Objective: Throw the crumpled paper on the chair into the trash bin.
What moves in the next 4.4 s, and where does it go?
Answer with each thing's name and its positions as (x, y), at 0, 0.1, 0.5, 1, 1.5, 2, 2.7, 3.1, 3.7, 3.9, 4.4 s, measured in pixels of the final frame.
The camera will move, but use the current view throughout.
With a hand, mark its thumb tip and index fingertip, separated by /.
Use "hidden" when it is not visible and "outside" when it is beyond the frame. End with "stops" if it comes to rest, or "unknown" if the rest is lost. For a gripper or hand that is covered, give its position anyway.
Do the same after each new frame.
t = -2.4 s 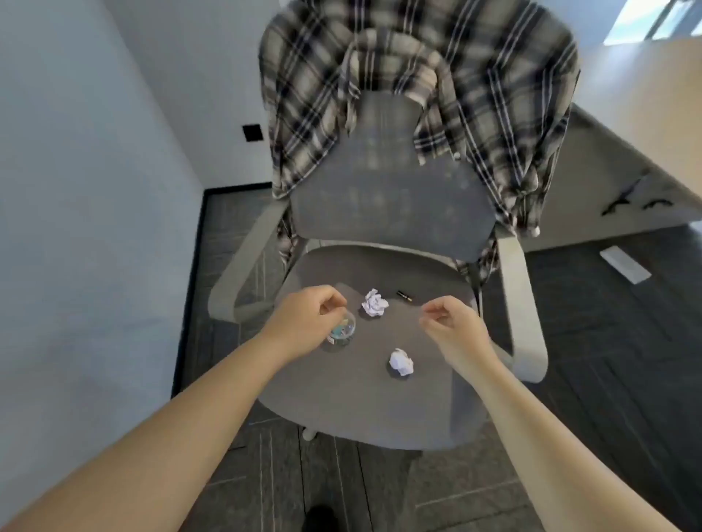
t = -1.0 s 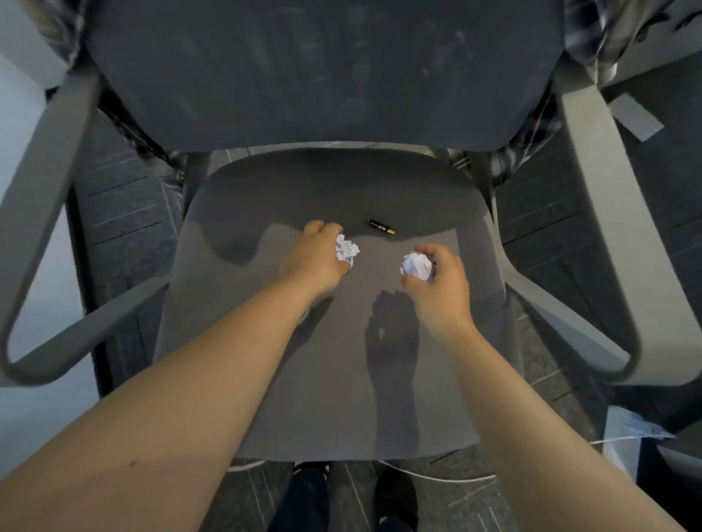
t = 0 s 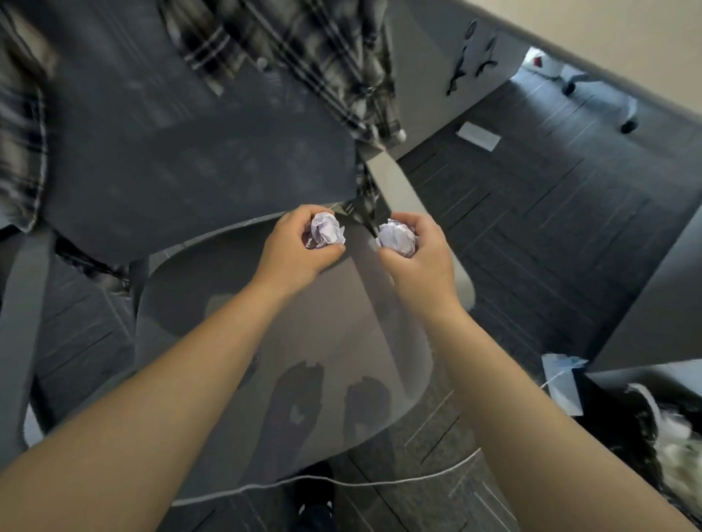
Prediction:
crumpled paper ball: (325, 230) (375, 239) outside outside outside outside stops
crumpled paper ball: (397, 238) (457, 248) outside outside outside outside stops
left hand: (348, 248)/(346, 220) (405, 262)/(404, 228) outside outside outside outside outside unknown
right hand: (378, 243)/(386, 214) (444, 259)/(451, 225) outside outside outside outside unknown

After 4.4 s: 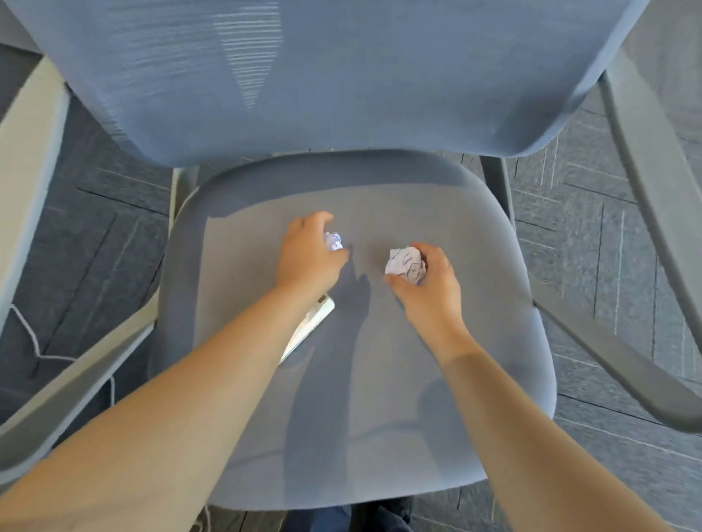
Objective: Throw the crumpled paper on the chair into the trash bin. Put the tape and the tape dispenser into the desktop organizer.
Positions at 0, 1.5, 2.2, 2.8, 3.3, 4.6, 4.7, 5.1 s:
crumpled paper ball: (406, 264) hidden outside hidden hidden hidden hidden hidden
crumpled paper ball: (332, 241) hidden outside hidden hidden hidden hidden hidden
white tape dispenser: (307, 324) (307, 324) (307, 324) (307, 324) (307, 324) (291, 300) (290, 304) (232, 307)
small roll of clear tape: (407, 277) (407, 277) (407, 277) (407, 277) (407, 277) (380, 264) (375, 264) (347, 226)

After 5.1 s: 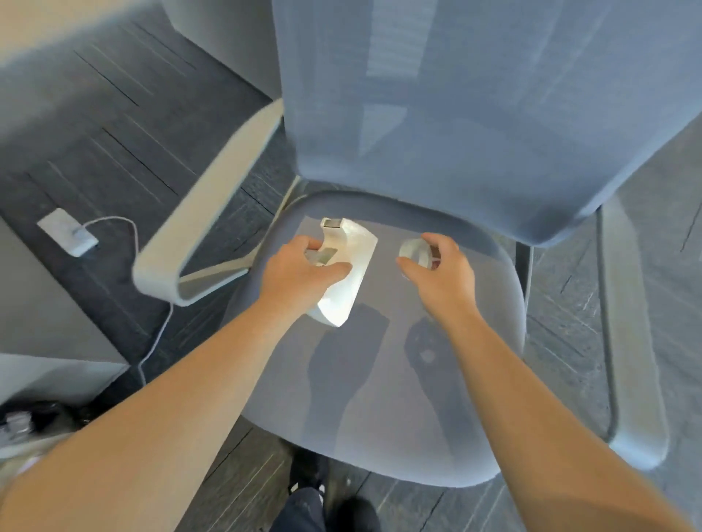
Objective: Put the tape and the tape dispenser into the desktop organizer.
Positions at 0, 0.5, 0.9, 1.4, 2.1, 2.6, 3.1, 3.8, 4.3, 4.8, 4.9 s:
white tape dispenser: (341, 269) outside hidden hidden hidden hidden outside hidden hidden hidden hidden
small roll of clear tape: (418, 255) outside hidden hidden hidden hidden hidden hidden hidden hidden hidden
right hand: (400, 253)/(421, 228) outside unknown

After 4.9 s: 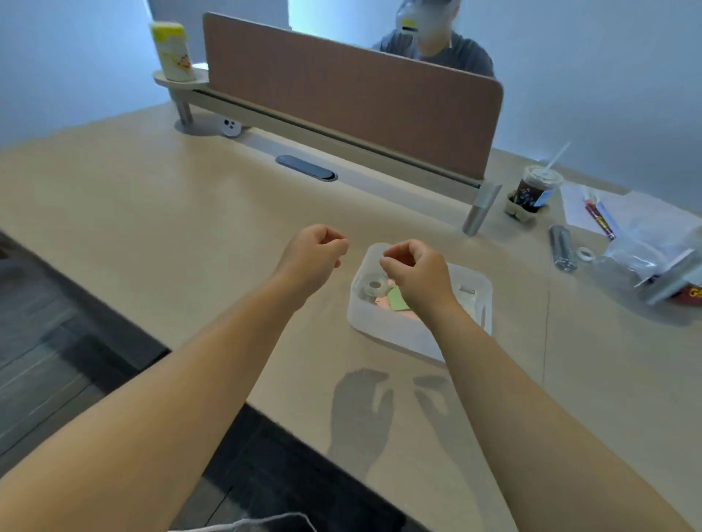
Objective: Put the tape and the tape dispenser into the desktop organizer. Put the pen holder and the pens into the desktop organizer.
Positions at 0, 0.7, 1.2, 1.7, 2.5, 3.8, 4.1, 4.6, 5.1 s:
clear round jar of colored clips: hidden outside outside outside outside hidden outside (420, 277) (423, 281)
small black battery: hidden hidden outside outside outside outside (696, 531) (514, 305) (500, 295)
left hand: (345, 235)/(350, 241) outside outside outside outside outside outside/(378, 390) (431, 293)/(406, 240) (429, 299)/(423, 266)
right hand: (380, 253)/(380, 255) outside outside outside outside outside outside/(675, 522) (514, 315)/(511, 309) (496, 297)/(497, 295)

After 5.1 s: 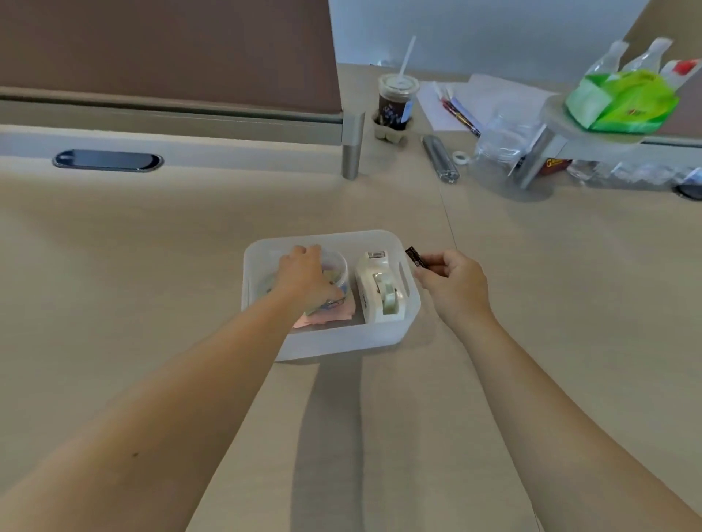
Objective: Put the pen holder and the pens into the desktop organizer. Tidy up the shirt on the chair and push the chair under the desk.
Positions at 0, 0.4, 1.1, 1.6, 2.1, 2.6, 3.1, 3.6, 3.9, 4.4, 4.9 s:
small black battery: (416, 258) (375, 252) (277, 292) (277, 292) (277, 292) hidden hidden hidden hidden hidden hidden
left hand: (342, 289)/(318, 249) (310, 247)/(298, 229) (188, 262)/(197, 261) (122, 379)/(143, 359) unknown
right hand: (414, 264)/(412, 259) (374, 260)/(373, 253) (277, 256)/(274, 264) (260, 319)/(260, 329) unknown

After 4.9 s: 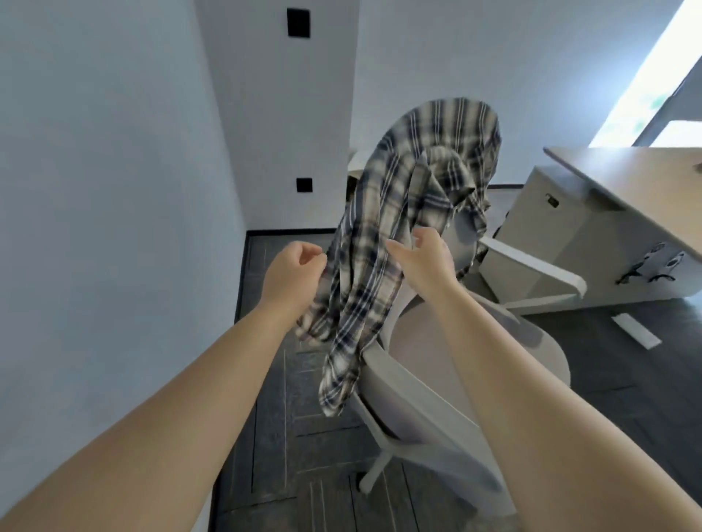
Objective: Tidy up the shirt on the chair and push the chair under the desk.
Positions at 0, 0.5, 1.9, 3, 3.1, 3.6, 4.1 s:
gray office chair draped with a plaid shirt: (428, 302) (423, 291) (482, 348) (611, 336) (629, 332) outside outside
left hand: (320, 248)/(323, 245) (319, 206)/(322, 205) (480, 247)/(466, 196) (643, 250)/(632, 199) (660, 246)/(648, 197) outside outside
right hand: (392, 233)/(417, 221) (372, 213)/(392, 199) (515, 261)/(586, 281) (701, 267)/outside outside outside outside

